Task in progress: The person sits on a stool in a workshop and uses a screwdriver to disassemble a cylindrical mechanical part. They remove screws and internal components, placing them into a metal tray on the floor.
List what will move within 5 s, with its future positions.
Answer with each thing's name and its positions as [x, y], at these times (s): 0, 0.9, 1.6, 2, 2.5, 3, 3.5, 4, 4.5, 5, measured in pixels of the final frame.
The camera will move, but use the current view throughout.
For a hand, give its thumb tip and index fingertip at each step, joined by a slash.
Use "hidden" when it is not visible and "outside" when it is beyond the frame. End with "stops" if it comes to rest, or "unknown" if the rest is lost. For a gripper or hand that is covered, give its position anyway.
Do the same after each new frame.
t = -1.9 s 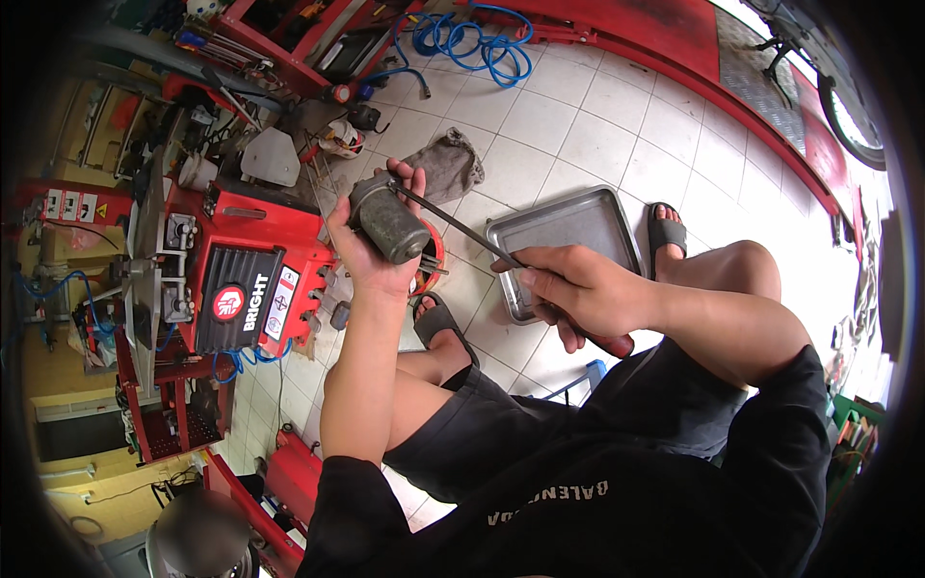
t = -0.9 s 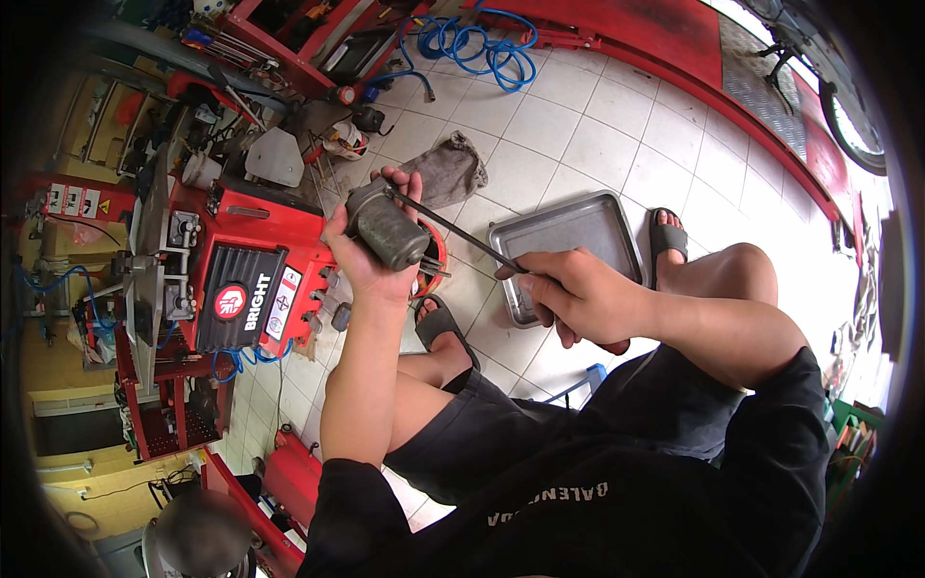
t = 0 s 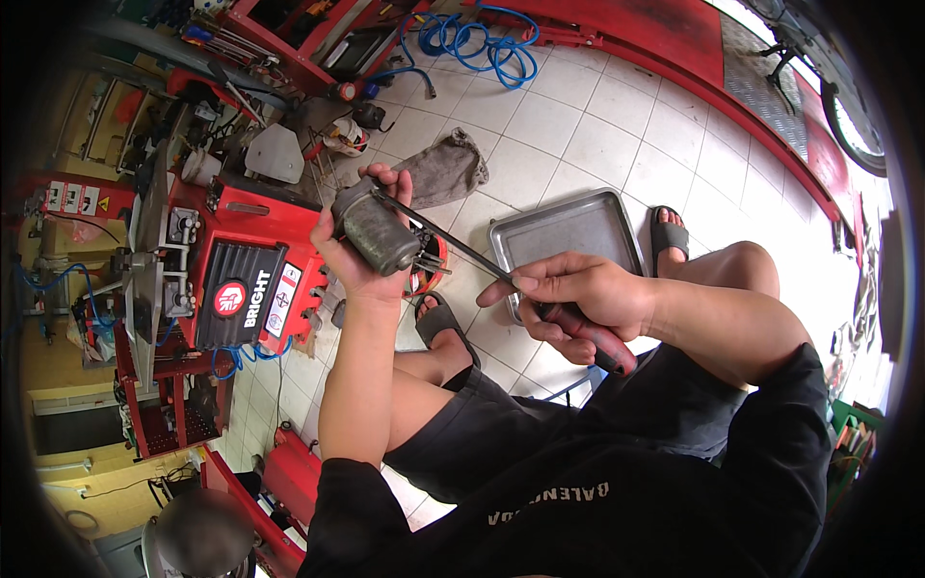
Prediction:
cylindrical metal starter motor: [376, 228] [382, 227] [388, 225] [397, 223] [403, 232] [439, 243] [467, 256] [471, 261] stops
long red-handled screwdriver: [516, 286] [518, 272] [514, 271] [523, 261] [515, 285] [515, 319] [528, 340] [531, 340] [527, 356] [535, 349]
left hand: [318, 210]/[365, 172] [338, 210]/[371, 175] [339, 213]/[371, 175] [355, 207]/[376, 170] [364, 210]/[395, 176] [406, 214]/[442, 185] [438, 223]/[478, 196] [440, 227]/[485, 200] stops
right hand: [524, 277]/[490, 306] [522, 276]/[507, 292] [515, 276]/[504, 304] [521, 271]/[522, 277] [517, 296]/[516, 309] [520, 328]/[507, 326] [514, 352]/[509, 350] [518, 354]/[516, 349] stops

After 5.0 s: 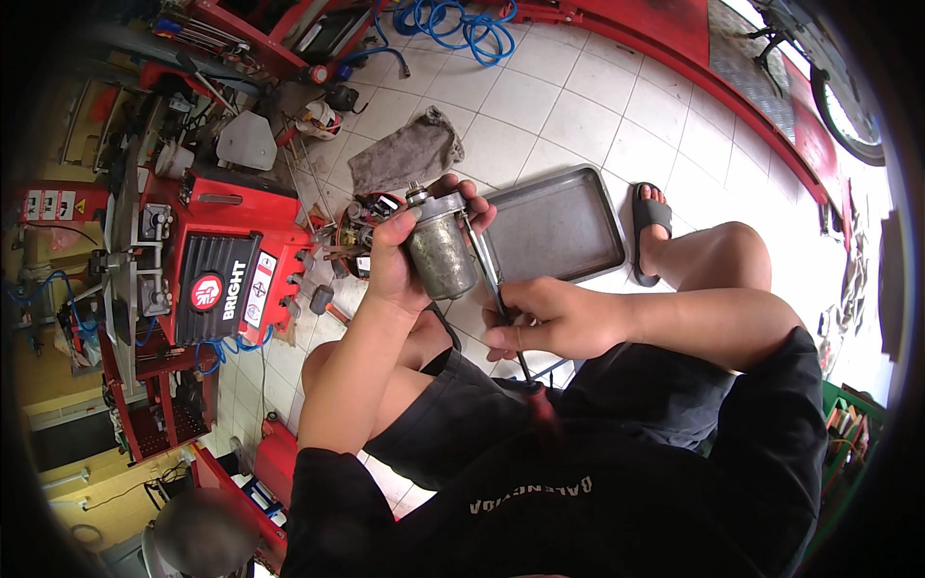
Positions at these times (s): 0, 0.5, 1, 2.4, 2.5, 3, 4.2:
cylindrical metal starter motor: [439, 247] [440, 249] [443, 245] [437, 236] [441, 237] [427, 235] [348, 200]
long red-handled screwdriver: [510, 332] [505, 344] [508, 343] [512, 333] [498, 335] [514, 323] [528, 301]
left hand: [400, 216]/[454, 178] [402, 216]/[459, 181] [405, 211]/[460, 181] [404, 198]/[454, 176] [406, 199]/[456, 177] [388, 197]/[439, 176] [310, 180]/[340, 160]
right hand: [490, 346]/[496, 337] [494, 358]/[488, 338] [493, 349]/[479, 338] [487, 328]/[491, 323] [493, 327]/[484, 322] [488, 323]/[508, 323] [507, 284]/[517, 290]

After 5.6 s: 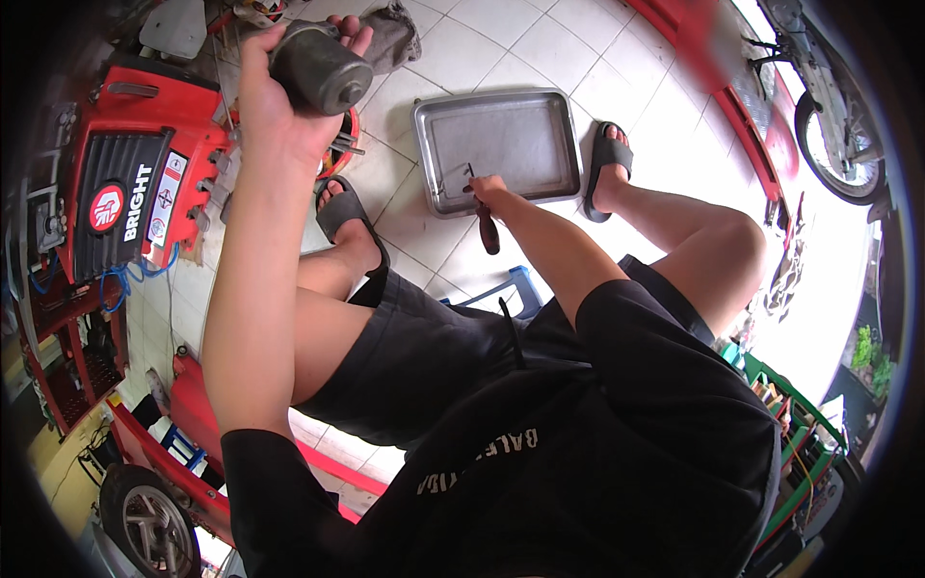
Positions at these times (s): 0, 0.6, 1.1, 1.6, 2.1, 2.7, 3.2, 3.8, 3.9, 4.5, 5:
cylindrical metal starter motor: [319, 69] [363, 55] [422, 79] [451, 89] [473, 38] [400, 62] [367, 83] stops
long red-handled screwdriver: [480, 202] [490, 203] [618, 112] [498, 91] [570, 60] [543, 60] [561, 138] [548, 157] [547, 156] [551, 158] [560, 158]
left hand: [281, 27]/[322, 21] [337, 4]/[378, 5] [451, 47]/[446, 21] [465, 40]/[440, 45] outside [369, 0]/[418, 14] [333, 28]/[394, 31] [336, 34]/[378, 38] [332, 33]/[375, 36] [347, 31]/[379, 37] [383, 48]/[386, 50]
right hand: [467, 181]/[468, 191] [472, 172]/[465, 185] [576, 88]/[575, 104] [455, 136]/[484, 115] [503, 90]/[476, 87] [549, 81]/[526, 91] [574, 119]/[523, 146] [560, 156]/[537, 195] [561, 158]/[538, 198] [563, 159]/[547, 199] [556, 168]/[543, 173]

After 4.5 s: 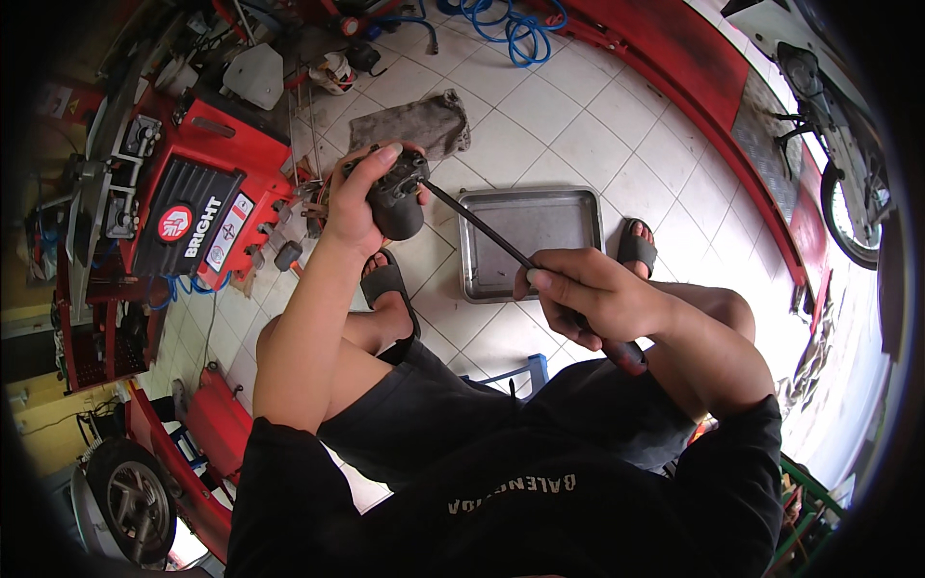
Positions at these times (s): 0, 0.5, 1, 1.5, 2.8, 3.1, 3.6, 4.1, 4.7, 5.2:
cylindrical metal starter motor: [395, 192] [398, 194] [407, 191] [422, 209] [442, 223] stops
long red-handled screwdriver: [533, 269] [549, 266] [549, 249] [514, 317] [494, 366] stops
left hand: [386, 150]/[413, 153] [414, 166]/[418, 164] [425, 160]/[425, 161] [449, 190]/[453, 188] [454, 219]/[472, 213] [460, 222]/[479, 216] stops
right hand: [539, 271]/[530, 301] [542, 275]/[535, 278] [553, 257]/[551, 253] [506, 338]/[517, 332] [473, 375]/[471, 360] [489, 390]/[481, 367] [483, 390]/[476, 367] [482, 391]/[478, 368] [485, 385]/[477, 363] [482, 375]/[476, 357]

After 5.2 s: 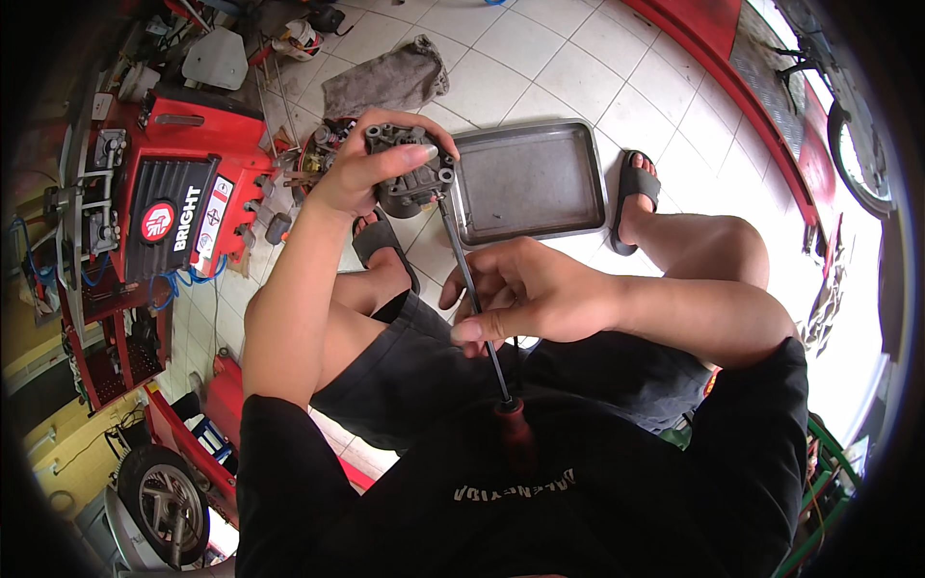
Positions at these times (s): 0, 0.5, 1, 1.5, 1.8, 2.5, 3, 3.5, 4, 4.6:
cylindrical metal starter motor: [408, 169] [406, 167] [406, 158] [403, 145] [383, 145] [384, 143] [386, 145] [399, 151] [389, 144] [419, 155]
long red-handled screwdriver: [483, 325] [483, 317] [567, 177] [522, 194] [526, 196] [529, 199] [528, 196] [545, 190] [534, 173] [535, 227]
left hand: [417, 159]/[448, 156] [407, 134]/[447, 140] [393, 106]/[440, 116] [392, 94]/[419, 103] [382, 96]/[398, 105] [382, 95]/[397, 105] [383, 97]/[400, 106] [415, 113]/[414, 121] [407, 101]/[405, 111] [453, 125]/[447, 136]
right hand: [465, 332]/[460, 312] [463, 315]/[458, 302] [543, 121]/[525, 129] [497, 181]/[496, 224] [511, 186]/[520, 221] [509, 191]/[525, 222] [515, 191]/[528, 225] [531, 193]/[550, 216] [529, 174]/[533, 184] [513, 245]/[544, 243]

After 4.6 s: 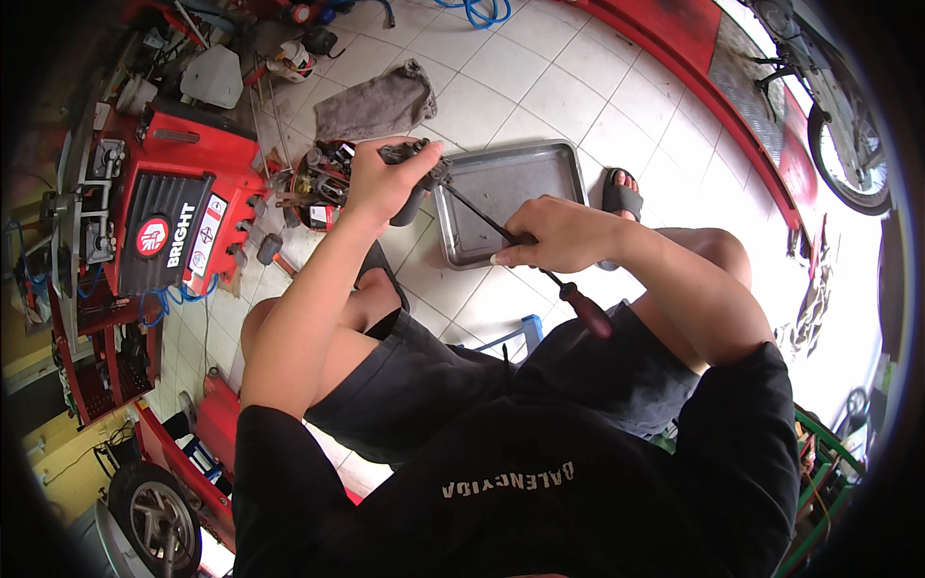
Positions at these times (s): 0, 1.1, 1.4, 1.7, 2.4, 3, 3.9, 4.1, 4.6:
cylindrical metal starter motor: [410, 176] [422, 188] [425, 187] [432, 189] [435, 194] [409, 166] [420, 166] [402, 157] [361, 171]
long red-handled screwdriver: [520, 243] [532, 262] [532, 270] [531, 280] [518, 259] [526, 198] [509, 206] [537, 174] [518, 240]
left hand: [442, 147]/[437, 158] [451, 162]/[442, 174] [455, 163]/[447, 169] [462, 165]/[456, 173] [463, 169]/[464, 178] [424, 131]/[422, 131] [435, 139]/[433, 132] [392, 119]/[406, 118] [330, 122]/[362, 136]
right hand: [501, 260]/[530, 258] [522, 284]/[529, 271] [529, 287]/[543, 276] [515, 292]/[522, 277] [493, 262]/[504, 262] [471, 206]/[482, 212] [459, 184]/[466, 199] [490, 138]/[499, 161] [484, 231]/[493, 244]

